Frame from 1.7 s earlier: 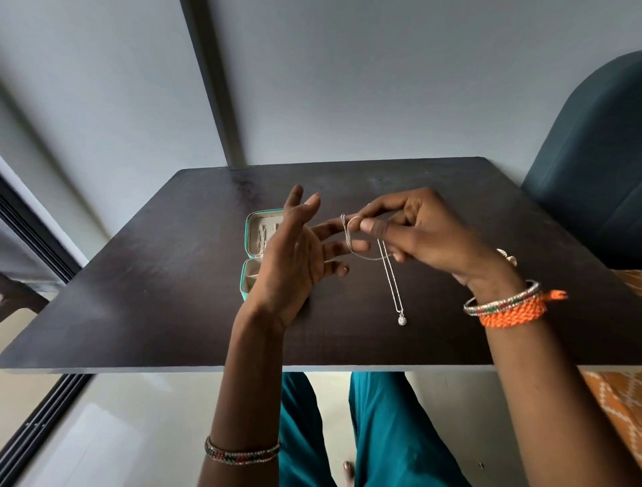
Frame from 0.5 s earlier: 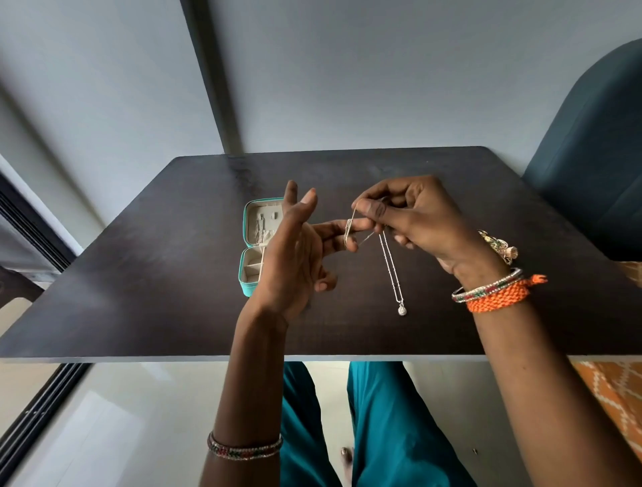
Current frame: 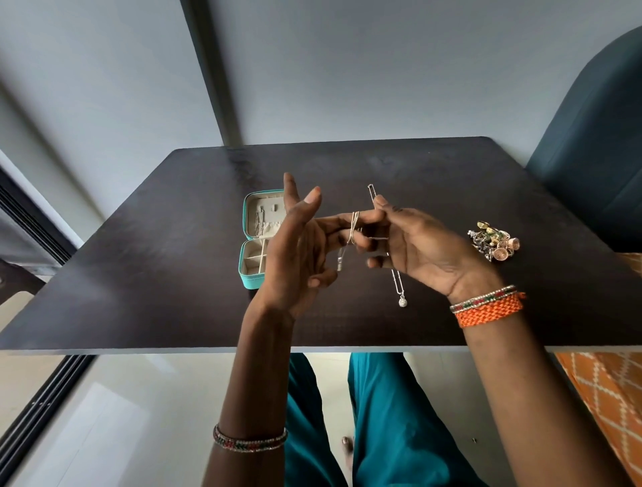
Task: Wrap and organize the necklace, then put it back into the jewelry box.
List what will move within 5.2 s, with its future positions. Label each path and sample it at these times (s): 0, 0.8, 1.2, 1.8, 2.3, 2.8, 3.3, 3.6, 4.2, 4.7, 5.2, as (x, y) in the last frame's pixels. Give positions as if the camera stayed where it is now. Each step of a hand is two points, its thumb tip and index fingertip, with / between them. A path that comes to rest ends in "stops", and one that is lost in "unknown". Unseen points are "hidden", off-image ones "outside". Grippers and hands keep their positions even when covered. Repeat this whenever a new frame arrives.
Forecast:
thin silver necklace with small dark pendant: (350, 235) (352, 235) (374, 240) (360, 247) (363, 226) (355, 242) (357, 232) (360, 223) (344, 221) (291, 193) (278, 196)
left hand: (319, 190)/(290, 165) (340, 231)/(329, 219) (355, 231)/(358, 222) (354, 228)/(363, 234) (346, 219)/(342, 210) (338, 232)/(329, 218) (345, 215)/(330, 184) (353, 207)/(332, 169) (343, 203)/(324, 172) (293, 194)/(290, 188) (264, 193)/(261, 185)
right hand: (373, 200)/(359, 221) (356, 230)/(355, 236) (374, 231)/(375, 235) (354, 237)/(370, 250) (372, 221)/(376, 221) (352, 233)/(353, 238) (364, 234)/(362, 224) (364, 227)/(367, 215) (346, 209)/(343, 189) (301, 190)/(295, 191) (280, 180)/(275, 182)

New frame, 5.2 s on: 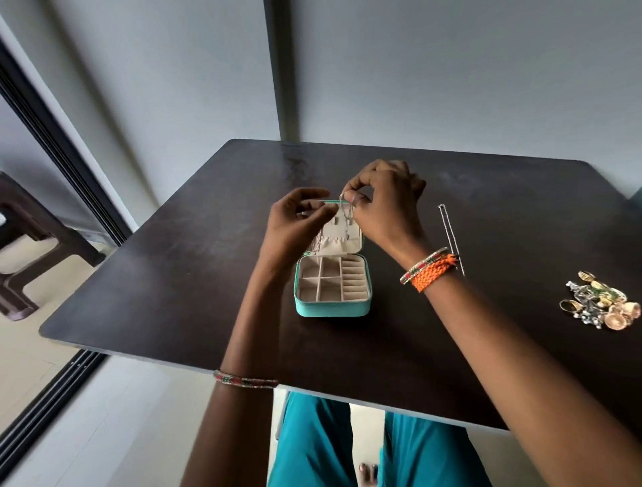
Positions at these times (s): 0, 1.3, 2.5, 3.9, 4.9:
thin silver necklace with small dark pendant: (346, 212) (335, 222) (332, 226) (331, 224) (329, 229)
left hand: (331, 207)/(329, 197) (315, 205)/(321, 200) (302, 204)/(311, 198) (303, 203)/(313, 196) (301, 205)/(310, 201)
right hand: (351, 194)/(345, 196) (343, 205)/(347, 207) (334, 230)/(336, 246) (333, 237)/(333, 219) (340, 232)/(332, 225)

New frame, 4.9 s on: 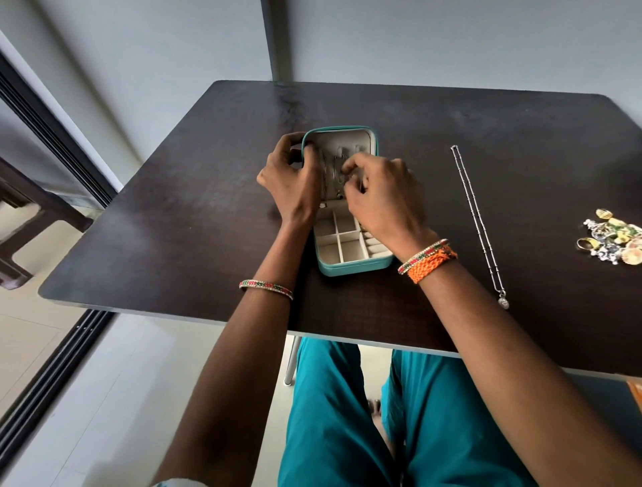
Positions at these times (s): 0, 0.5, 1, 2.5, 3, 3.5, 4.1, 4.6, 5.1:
left hand: (309, 146)/(318, 142) (307, 145)/(315, 139) (304, 145)/(310, 141) (302, 144)/(308, 139) (302, 144)/(308, 139) (303, 145)/(311, 139) (305, 148)/(312, 145) (322, 145)/(319, 153) (458, 127)/(462, 101)
right hand: (353, 175)/(344, 168) (343, 186)/(345, 176) (350, 175)/(348, 171) (339, 181)/(346, 167) (345, 181)/(338, 170) (346, 177)/(338, 171) (351, 184)/(340, 170) (399, 169)/(382, 168) (466, 146)/(460, 140)

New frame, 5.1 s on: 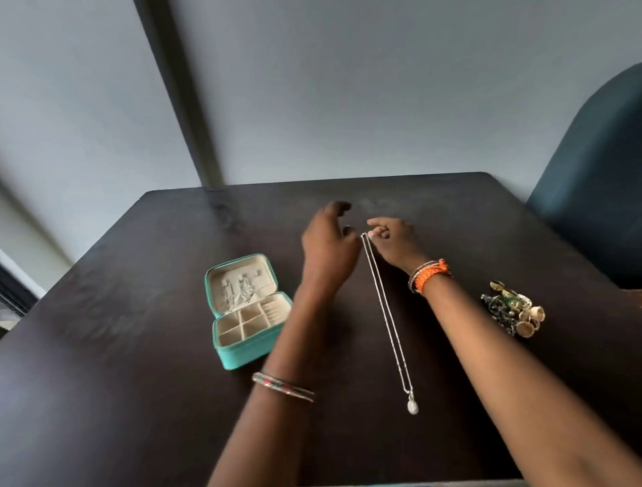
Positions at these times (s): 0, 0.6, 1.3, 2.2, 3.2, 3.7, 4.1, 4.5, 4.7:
long silver necklace with white oval pendant: (388, 316) (391, 315) (448, 373) (412, 377) (406, 401) (391, 381) (387, 389) (406, 394) (411, 401)
left hand: (346, 228)/(348, 204) (345, 240)/(352, 233) (383, 203)/(400, 206) (311, 206)/(331, 217) (329, 232)/(329, 274) (289, 247)/(305, 263) (322, 270)/(329, 287) (335, 264)/(348, 274) (325, 265)/(331, 282)
right hand: (371, 234)/(367, 228) (365, 226)/(366, 232) (399, 140)/(395, 149) (401, 232)/(404, 236) (390, 213)/(413, 244) (421, 250)/(421, 264) (409, 261)/(403, 263) (416, 262)/(412, 264) (417, 265)/(414, 270)

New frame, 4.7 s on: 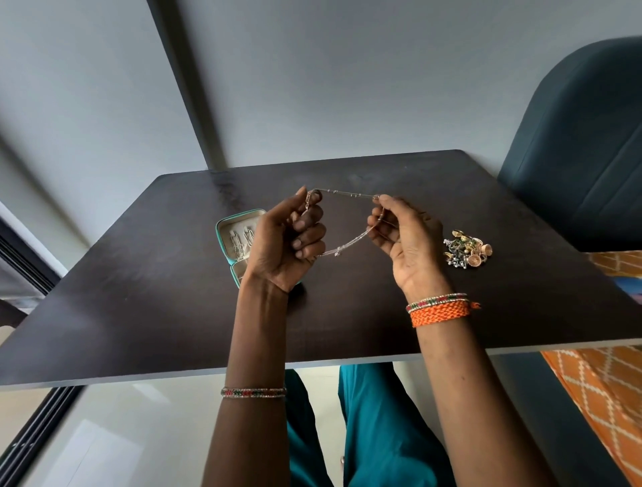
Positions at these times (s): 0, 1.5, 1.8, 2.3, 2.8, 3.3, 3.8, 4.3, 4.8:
long silver necklace with white oval pendant: (347, 221) (338, 225) (339, 228) (328, 237) (329, 236) (337, 236) (319, 253) (332, 228) (320, 231)
left hand: (310, 194)/(314, 204) (327, 191)/(354, 204) (323, 195)/(364, 205) (327, 206)/(349, 215) (305, 216)/(313, 219) (316, 220)/(323, 221) (313, 218)/(317, 225) (295, 198)/(309, 210) (307, 205)/(328, 206)
right hand: (379, 199)/(376, 202) (337, 182)/(335, 185) (359, 186)/(348, 202) (340, 228)/(327, 232) (351, 232)/(349, 233) (350, 229)/(345, 227) (336, 241)/(327, 237) (373, 222)/(369, 219) (328, 261)/(319, 260)

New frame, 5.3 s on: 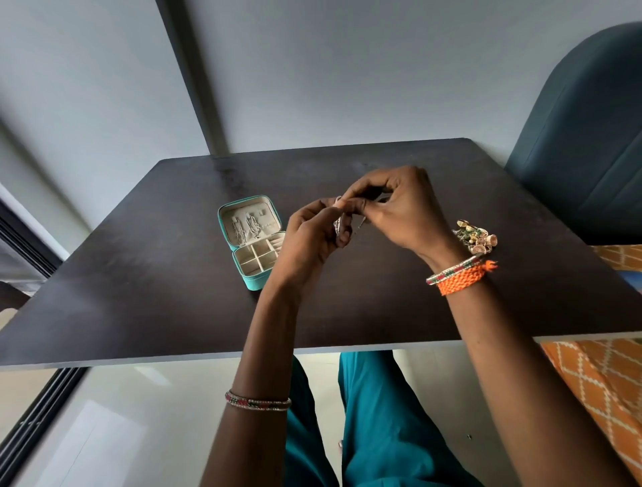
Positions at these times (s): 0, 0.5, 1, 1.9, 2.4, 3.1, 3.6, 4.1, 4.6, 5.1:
long silver necklace with white oval pendant: (341, 219) (342, 240) (335, 246) (345, 239) (346, 239) (347, 233) (350, 231) (335, 213) (315, 215) (293, 212)
left hand: (344, 207)/(353, 209) (345, 218)/(363, 218) (355, 223)/(356, 235) (322, 223)/(331, 215) (330, 230)/(342, 210) (333, 227)/(322, 213) (334, 219)/(309, 209) (321, 195)/(305, 184) (306, 188)/(304, 171) (282, 189)/(279, 168)
right hand: (341, 202)/(342, 198) (361, 208)/(347, 219) (353, 241)/(340, 237) (345, 239)/(346, 242) (344, 249)/(351, 248) (359, 246)/(364, 232) (363, 242)/(378, 226) (344, 236)/(359, 221) (308, 192)/(305, 173) (282, 187)/(279, 187)

